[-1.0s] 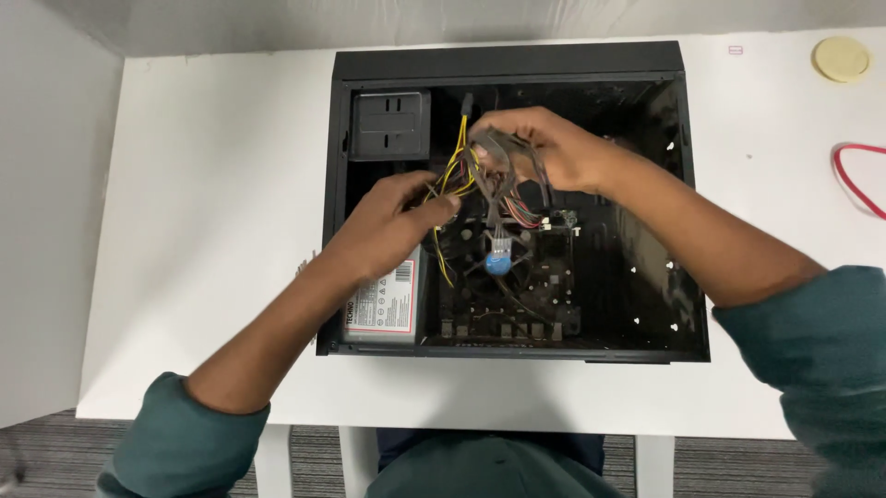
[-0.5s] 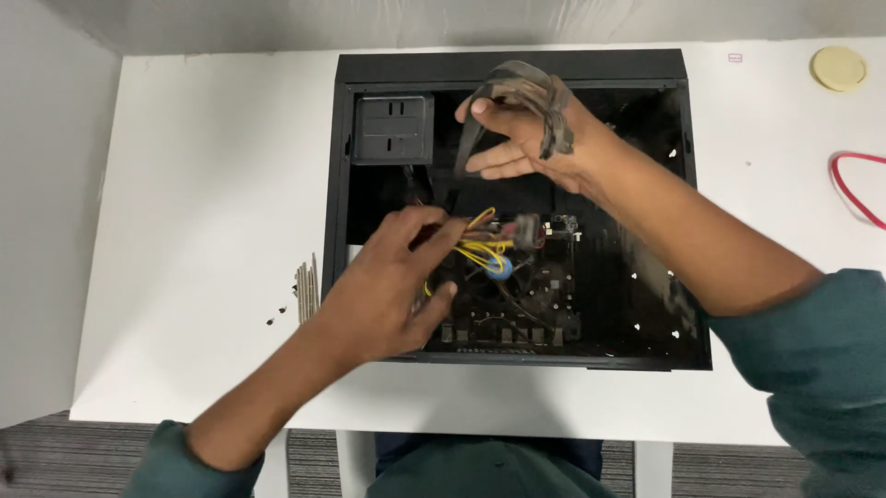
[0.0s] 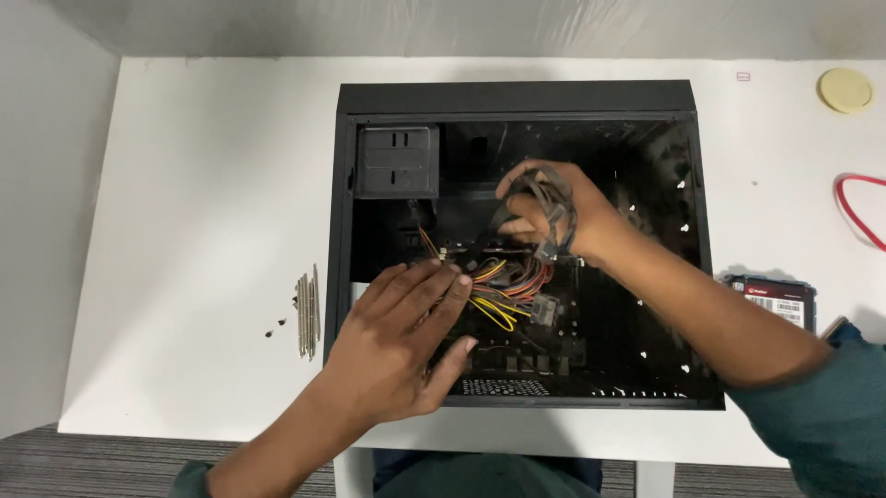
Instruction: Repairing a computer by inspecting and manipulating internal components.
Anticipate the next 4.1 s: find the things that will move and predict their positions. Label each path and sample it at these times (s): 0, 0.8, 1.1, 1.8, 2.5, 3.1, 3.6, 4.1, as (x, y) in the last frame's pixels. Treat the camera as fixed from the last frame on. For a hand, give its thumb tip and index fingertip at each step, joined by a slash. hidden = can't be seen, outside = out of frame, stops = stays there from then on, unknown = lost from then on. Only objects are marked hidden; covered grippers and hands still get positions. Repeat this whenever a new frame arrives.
black flat cable bunch: (551, 202) (501, 206) (490, 226) (483, 179) (505, 224) hidden hidden hidden
multicolored power supply wire bundle: (496, 288) (498, 297) (501, 297) (496, 293) (497, 291) (496, 296) (476, 284) (474, 281)
left hand: (468, 340)/(463, 279) (469, 344)/(464, 285) (470, 344)/(465, 288) (467, 342)/(465, 281) (467, 339)/(462, 280) (466, 343)/(462, 284) (431, 281)/(434, 244) (391, 240)/(403, 215)
right hand: (511, 202)/(506, 199) (495, 203)/(495, 194) (494, 205)/(479, 165) (502, 213)/(506, 178) (516, 218)/(540, 231) (442, 249)/(456, 257) (430, 266)/(409, 259) (432, 261)/(411, 249)

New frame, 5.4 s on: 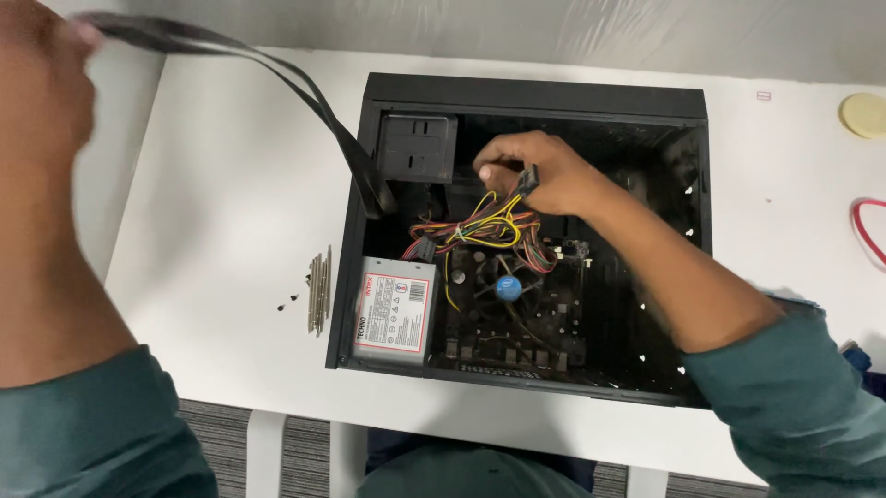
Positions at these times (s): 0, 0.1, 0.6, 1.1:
black flat cable bunch: hidden (316, 104) (304, 240) (304, 240)
right hand: (483, 176)/(483, 170) (496, 164)/(492, 159) (598, 227)/(594, 203) (663, 279)/(664, 262)

